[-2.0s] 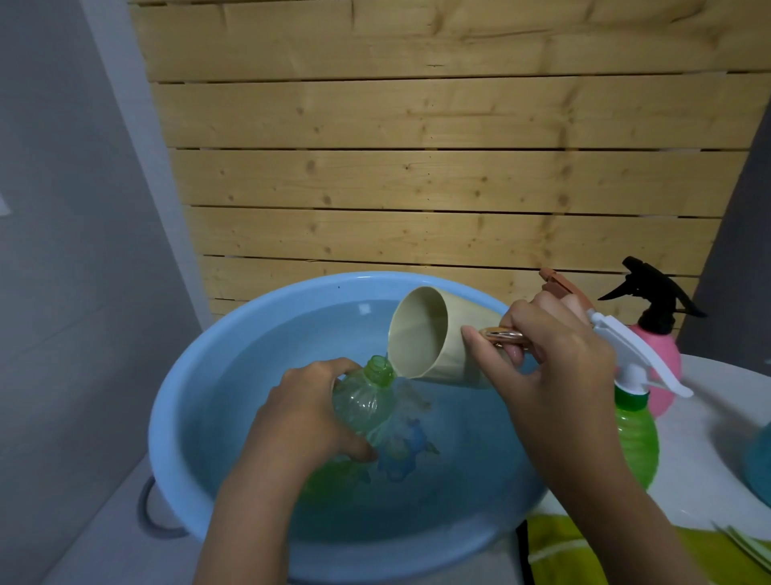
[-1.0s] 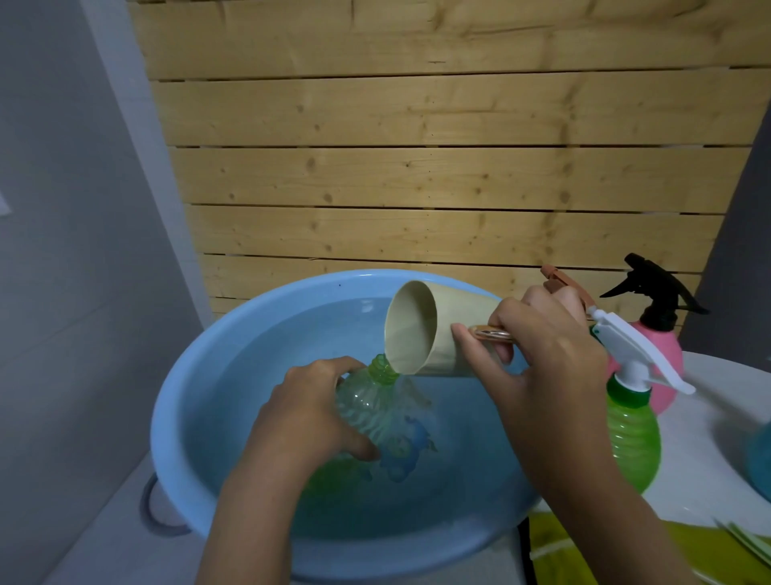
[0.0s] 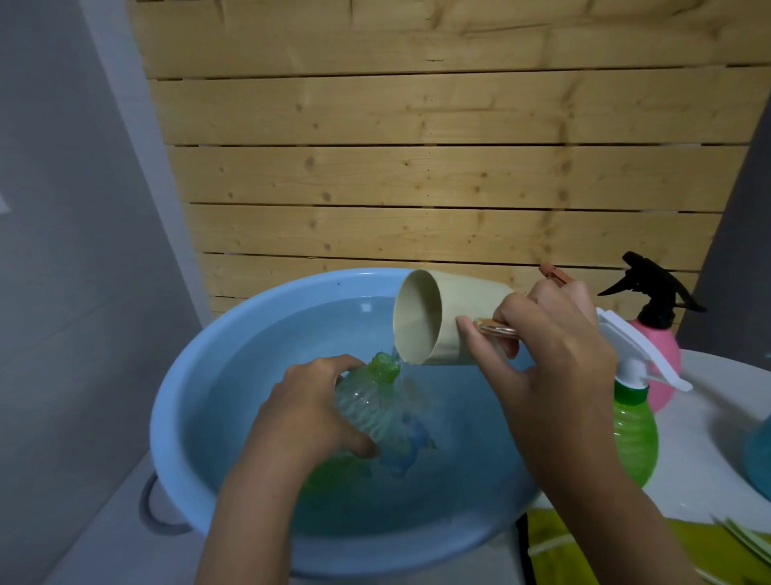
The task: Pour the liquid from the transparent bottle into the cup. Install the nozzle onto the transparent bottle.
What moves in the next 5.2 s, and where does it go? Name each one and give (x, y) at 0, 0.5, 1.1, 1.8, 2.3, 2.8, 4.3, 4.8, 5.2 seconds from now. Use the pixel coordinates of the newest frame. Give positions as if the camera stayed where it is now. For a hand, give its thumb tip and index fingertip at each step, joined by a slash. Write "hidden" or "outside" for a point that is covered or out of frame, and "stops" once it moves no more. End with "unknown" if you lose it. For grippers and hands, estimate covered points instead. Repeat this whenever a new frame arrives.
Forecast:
beige cup with gold ring handle: (447, 318) (468, 316) (441, 366) (430, 416) (424, 400) hidden hidden hidden hidden
transparent yellow-green bottle: (357, 414) (356, 415) (349, 413) (345, 392) (349, 377) (373, 376) (427, 377) (442, 384) (447, 386)
left hand: (386, 456)/(377, 370) (388, 457)/(374, 372) (379, 447)/(357, 369) (380, 409)/(347, 341) (396, 380)/(346, 316) (423, 374)/(373, 307) (485, 370)/(429, 337) (506, 385)/(431, 339) (516, 388)/(435, 334)
right hand: (470, 313)/(504, 345) (471, 320)/(495, 351) (459, 362)/(466, 380) (445, 408)/(462, 408) (389, 411)/(409, 385) (360, 457)/(368, 324) (454, 434)/(457, 327) (543, 398)/(535, 398) (597, 426)/(604, 433)

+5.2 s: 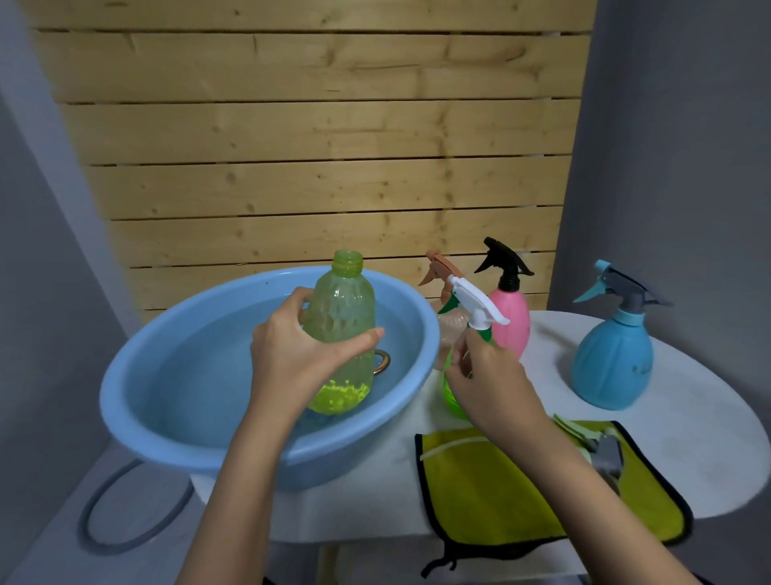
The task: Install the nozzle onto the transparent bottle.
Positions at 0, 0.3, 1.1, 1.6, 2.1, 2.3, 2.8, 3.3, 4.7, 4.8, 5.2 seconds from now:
transparent yellow-green bottle: (341, 335) (346, 335) (349, 337) (349, 338) (348, 339) (349, 339) (353, 341) (346, 341) (282, 341) (274, 346) (242, 355)
gray and light green spray nozzle: (604, 455) (604, 455) (616, 437) (624, 426) (607, 385) (585, 350) (572, 274) (509, 257) (387, 228) (394, 226) (398, 210)
left hand: (383, 328)/(333, 302) (388, 329)/(337, 302) (391, 328)/(338, 303) (393, 330)/(340, 303) (394, 332)/(340, 303) (394, 332)/(341, 303) (402, 336)/(350, 310) (390, 331)/(336, 308) (320, 337)/(258, 329) (308, 345)/(249, 331) (281, 357)/(219, 339)
right hand: (453, 356)/(458, 360) (484, 392)/(478, 393) (551, 431)/(550, 425) (577, 411)/(567, 394) (570, 395)/(574, 375) (578, 371)/(568, 349) (556, 303)/(558, 287) (495, 279)/(501, 269) (387, 237)/(387, 233) (389, 233)/(390, 228) (384, 220)/(389, 215)

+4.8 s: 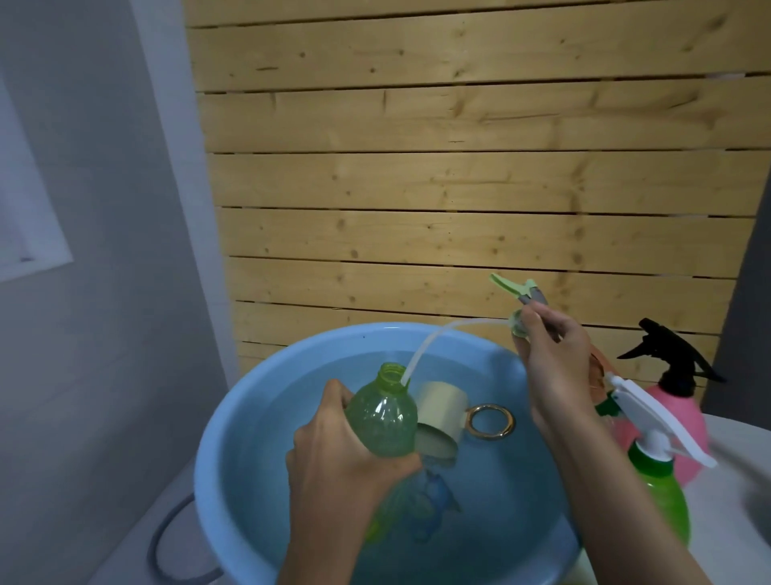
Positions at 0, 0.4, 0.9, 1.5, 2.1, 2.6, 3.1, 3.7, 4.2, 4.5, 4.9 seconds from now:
transparent yellow-green bottle: (383, 440) (344, 444) (356, 445) (363, 445) (362, 447) (364, 445) (361, 445) (364, 444) stops
gray and light green spray nozzle: (531, 300) (544, 285) (470, 266) (378, 308) (369, 317) (377, 326) (364, 322) (365, 321) (359, 321) (371, 318) (365, 314)
left hand: (423, 445)/(357, 417) (388, 454)/(322, 420) (403, 444)/(337, 414) (416, 443)/(342, 419) (413, 438)/(341, 416) (416, 436)/(343, 409) (406, 427)/(339, 398) (411, 424)/(340, 400) (411, 423)/(340, 398) (410, 425)/(344, 391) (408, 414)/(347, 373)
right hand: (521, 307)/(524, 302) (522, 293)/(528, 287) (449, 306)/(459, 290) (388, 350)/(414, 305) (375, 366)/(375, 307) (340, 386)/(361, 367) (316, 377)/(372, 373) (331, 382)/(377, 359) (330, 383)/(343, 352) (327, 370)/(338, 346) (324, 360)/(369, 389)

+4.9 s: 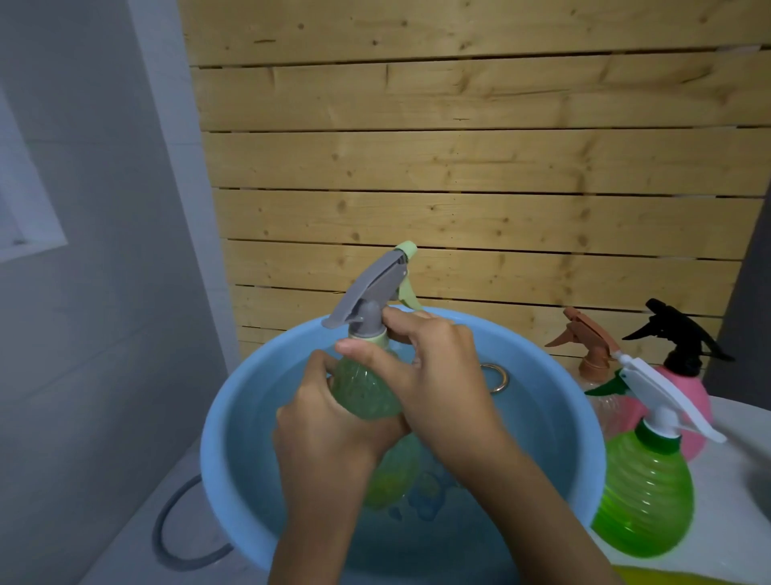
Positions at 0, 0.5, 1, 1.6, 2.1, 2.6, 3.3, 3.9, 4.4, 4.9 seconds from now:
transparent yellow-green bottle: (375, 419) (375, 398) (416, 381) (755, 451) outside outside outside outside outside outside
gray and light green spray nozzle: (375, 289) (384, 271) (381, 216) (624, 181) outside outside outside outside outside outside
left hand: (417, 393)/(355, 352) (423, 378)/(349, 351) (467, 348)/(377, 325) (764, 398)/(593, 341) outside outside outside outside outside outside
right hand: (333, 337)/(379, 366) (341, 327)/(352, 329) (484, 350)/(465, 340) (695, 434)/(674, 392) outside outside outside outside outside outside

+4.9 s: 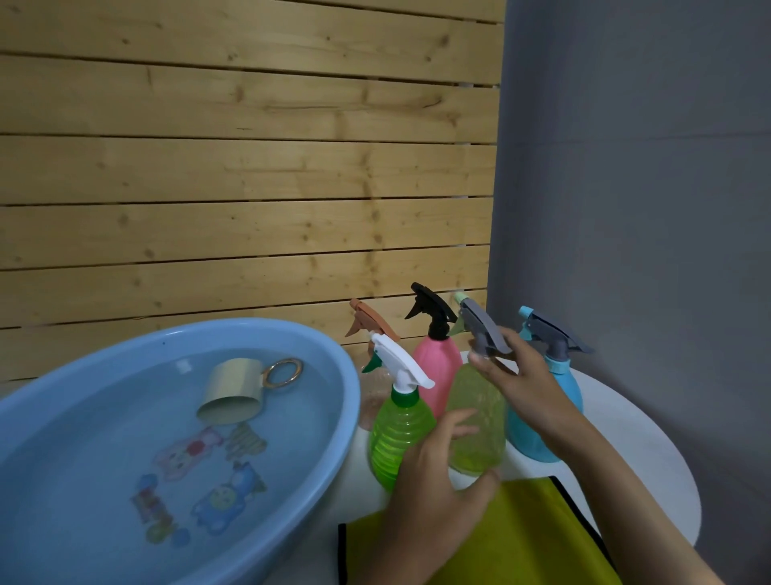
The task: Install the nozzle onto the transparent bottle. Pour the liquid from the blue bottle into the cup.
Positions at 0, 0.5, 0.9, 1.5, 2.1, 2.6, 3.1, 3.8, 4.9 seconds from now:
blue bottle: (545, 410) (545, 410) (550, 401) (431, 381) (143, 403) (81, 417) (94, 413) (176, 417) (351, 388)
gray and blue spray nozzle: (548, 333) (548, 333) (570, 321) (461, 222) (270, 309) (199, 406) (185, 389) (267, 412) (490, 483)
left hand: (497, 468)/(486, 409) (514, 463)/(526, 381) (487, 431)/(486, 352) (509, 465)/(416, 284) (201, 473)/(205, 336) (69, 441)/(141, 361) (90, 473)/(148, 355) (158, 498)/(221, 358) (328, 426)/(372, 336)
right hand: (469, 352)/(469, 328) (553, 379)/(542, 349) (556, 370)/(546, 339) (448, 286)/(420, 275) (313, 282)/(292, 299) (230, 392)/(212, 393) (261, 365)/(217, 370) (310, 411)/(272, 386) (462, 436)/(450, 406)

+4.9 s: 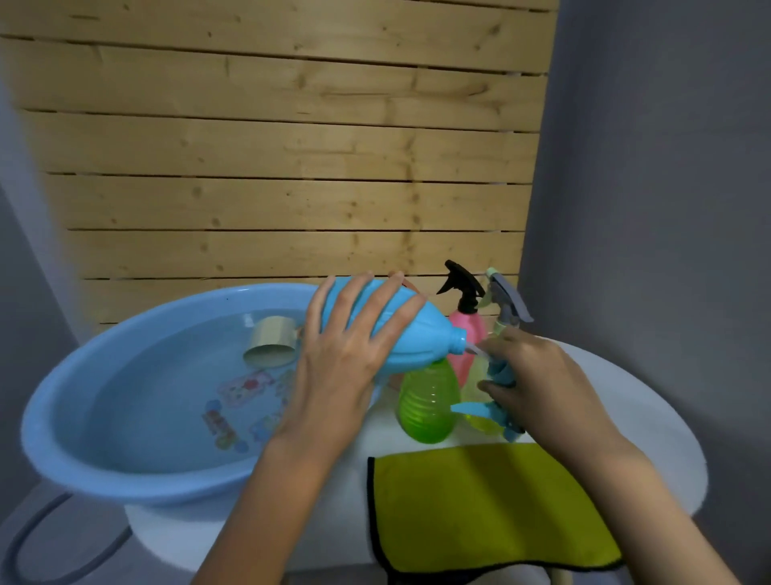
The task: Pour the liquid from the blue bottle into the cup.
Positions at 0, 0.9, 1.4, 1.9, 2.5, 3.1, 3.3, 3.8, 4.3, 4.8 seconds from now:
beige cup with gold ring handle: (272, 341) (272, 341) (272, 341) (272, 341) (272, 341) (260, 337) (269, 343) (260, 335) (244, 322) (225, 311)
blue bottle: (393, 327) (362, 323) (343, 316) (279, 317) (188, 312) (200, 316) (203, 329) (196, 339) (193, 355) (187, 363)
gray and blue spray nozzle: (501, 398) (540, 493) (524, 496) (524, 496) (524, 496) hidden hidden hidden hidden hidden
left hand: (369, 366)/(411, 291) (328, 373)/(374, 286) (320, 373)/(347, 279) (298, 362)/(255, 284) (226, 351)/(159, 265) (210, 358)/(197, 270) (217, 370)/(198, 284) (215, 380)/(189, 300) (209, 398)/(189, 320) (198, 408)/(181, 332)
right hand: (482, 388)/(473, 361) (504, 444)/(487, 446) (479, 427)/(447, 422) (371, 378)/(355, 334) (292, 353)/(287, 319) (288, 344)/(248, 312) (297, 351)/(261, 314) (266, 332)/(265, 329) (237, 354)/(257, 329) (216, 330)/(241, 289)

